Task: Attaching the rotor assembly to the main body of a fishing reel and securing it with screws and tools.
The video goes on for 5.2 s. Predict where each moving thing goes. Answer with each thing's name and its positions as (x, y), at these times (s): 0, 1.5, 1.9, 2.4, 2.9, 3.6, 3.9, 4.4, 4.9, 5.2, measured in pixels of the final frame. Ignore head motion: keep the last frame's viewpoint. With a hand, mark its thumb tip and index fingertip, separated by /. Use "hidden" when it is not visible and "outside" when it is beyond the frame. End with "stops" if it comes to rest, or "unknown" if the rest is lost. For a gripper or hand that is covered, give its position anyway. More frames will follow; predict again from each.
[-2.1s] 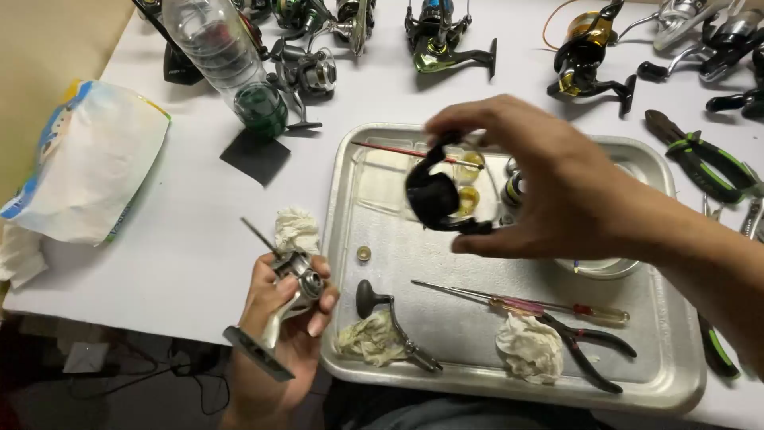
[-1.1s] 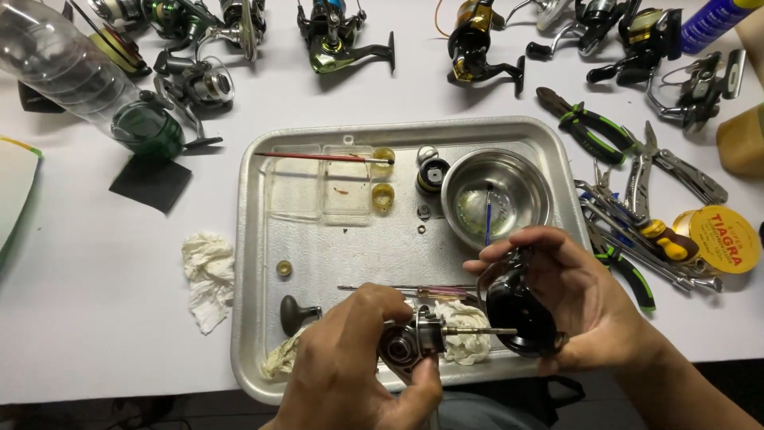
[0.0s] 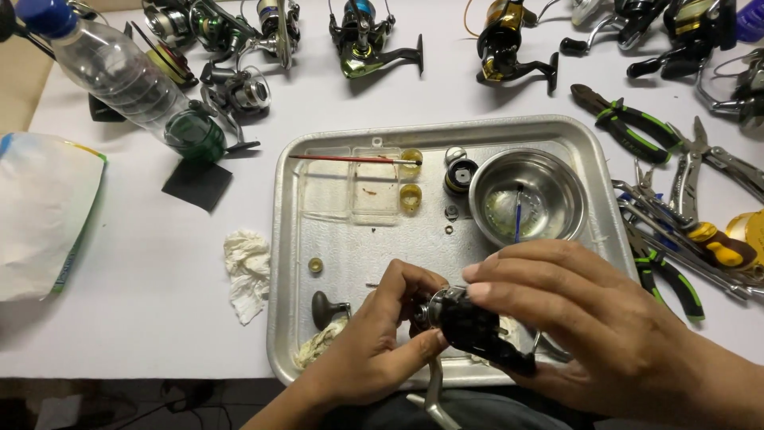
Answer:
silver fishing reel body with shaft: (429, 315) (400, 308) (435, 324) (420, 338) (354, 306) (319, 310) (343, 310) (358, 310) (374, 310) (374, 311)
black reel rotor with bail wire: (470, 322) (416, 282) (451, 301) (449, 337) (352, 281) (310, 293) (338, 291) (357, 293) (395, 300) (396, 302)
small brass rotor nut: (449, 229) (449, 229) (449, 229) (449, 229) (449, 229) hidden hidden hidden (500, 310) (499, 309)
left hand: (442, 332)/(437, 295) (394, 280)/(427, 242) (429, 326)/(444, 269) (425, 368)/(448, 293) (339, 298)/(335, 260) (295, 318)/(297, 263) (319, 315)/(321, 262) (340, 314)/(342, 264) (378, 318)/(377, 270) (383, 320)/(382, 273)
right hand: (492, 357)/(480, 292) (412, 320)/(399, 217) (462, 348)/(447, 218) (452, 395)/(470, 273) (512, 238)/(502, 214) (449, 222)/(460, 229) (452, 228)/(462, 233) (482, 273)/(493, 263) (502, 325)/(526, 299) (502, 318)/(503, 290)

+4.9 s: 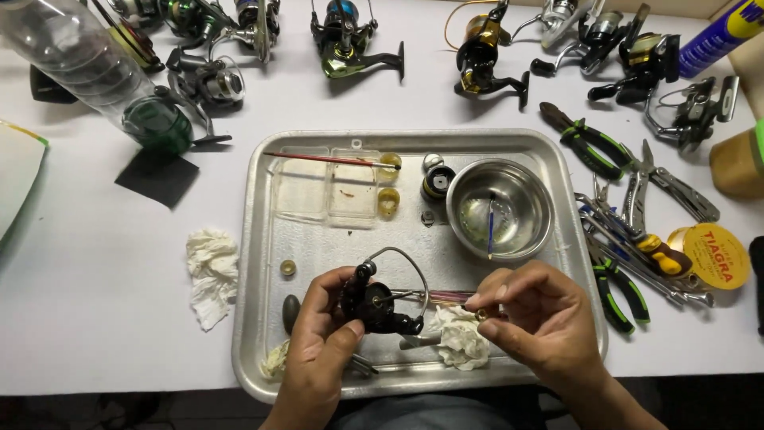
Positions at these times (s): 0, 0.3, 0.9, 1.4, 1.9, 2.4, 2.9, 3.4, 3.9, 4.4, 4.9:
silver fishing reel body with shaft: (353, 315) (354, 316) (353, 315) (356, 323) (362, 328) (365, 324) (367, 326) (367, 328) (364, 322) (368, 328) (377, 330)
black reel rotor with bail wire: (375, 305) (377, 307) (378, 307) (383, 315) (392, 321) (394, 317) (398, 321) (397, 323) (395, 316) (399, 322) (406, 324)
small brass rotor nut: (481, 314) (479, 314) (476, 319) (478, 315) (480, 311) (483, 306) (449, 318) (445, 320) (441, 312) (429, 320) hidden
left hand: (358, 323)/(357, 274) (363, 325)/(362, 277) (361, 327)/(362, 278) (372, 330)/(378, 282) (379, 333)/(390, 285) (386, 328)/(398, 286) (387, 333)/(401, 290) (385, 336)/(402, 291) (382, 328)/(398, 282) (389, 338)/(403, 286) (396, 342)/(409, 290)
right hand: (483, 329)/(505, 304) (481, 322)/(483, 295) (486, 322)/(483, 313) (502, 326)/(488, 322) (494, 319)/(479, 302) (485, 321)/(479, 301) (452, 330)/(457, 319) (453, 329)/(458, 324) (445, 320)/(450, 313) (430, 332)/(434, 316) (427, 336)/(425, 321)

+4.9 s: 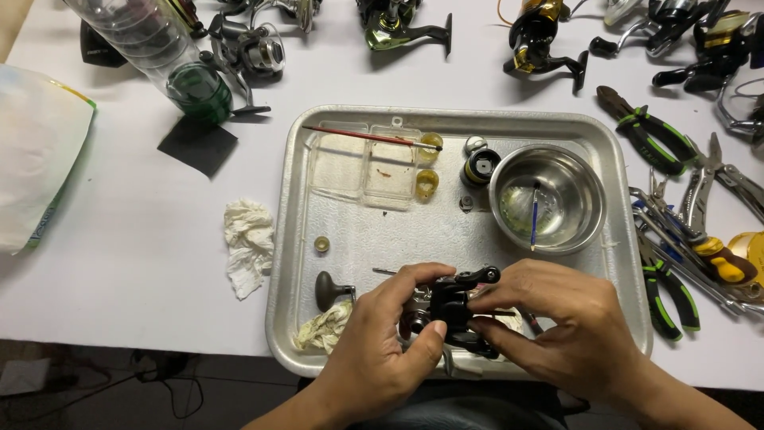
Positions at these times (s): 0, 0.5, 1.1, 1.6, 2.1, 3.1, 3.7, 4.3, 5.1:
right hand: (470, 323)/(470, 307) (468, 322)/(476, 309) (467, 322)/(475, 311) (473, 321)/(478, 309) (472, 318)/(482, 310) (476, 311)/(488, 299) (471, 307)/(482, 296) (472, 307)/(487, 299) (478, 308)/(487, 301)

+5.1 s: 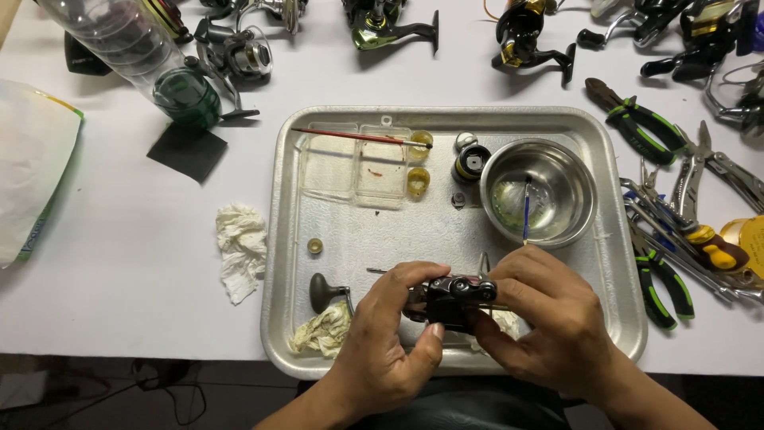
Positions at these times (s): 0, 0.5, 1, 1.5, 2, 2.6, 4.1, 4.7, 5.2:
left hand: (435, 329)/(444, 273) (436, 331)/(447, 274) (435, 331)/(445, 273) (437, 322)/(443, 268) (436, 324)/(441, 267) (432, 319)/(432, 265) stops
right hand: (468, 304)/(476, 297) (464, 308)/(483, 300) (470, 306)/(474, 296) (466, 307)/(472, 292) (464, 304)/(472, 295) (461, 306)/(466, 296) (462, 305)/(464, 294) (460, 305)/(461, 294) (459, 309)/(463, 301)

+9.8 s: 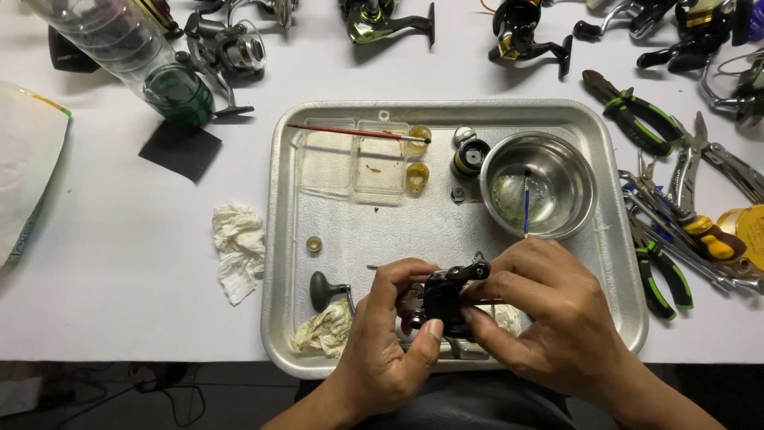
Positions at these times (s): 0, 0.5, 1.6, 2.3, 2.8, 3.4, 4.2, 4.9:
silver fishing reel body with shaft: (412, 308) (411, 309) (402, 320) (415, 315) (417, 316) (408, 237) (404, 214) (407, 220)
black reel rotor with bail wire: (443, 302) (442, 303) (421, 297) (441, 306) (449, 313) (447, 233) (442, 209) (443, 212)
left hand: (436, 327)/(434, 271) (435, 327)/(433, 271) (396, 296)/(405, 271) (430, 330)/(416, 285) (443, 340)/(424, 297) (434, 263)/(438, 203) (427, 241)/(432, 183) (432, 238)/(437, 185)
right hand: (463, 306)/(471, 297) (465, 305)/(474, 297) (476, 301)/(477, 289) (472, 320)/(472, 300) (469, 315)/(481, 303) (468, 237)/(474, 222) (457, 215)/(467, 203) (459, 220)/(472, 207)

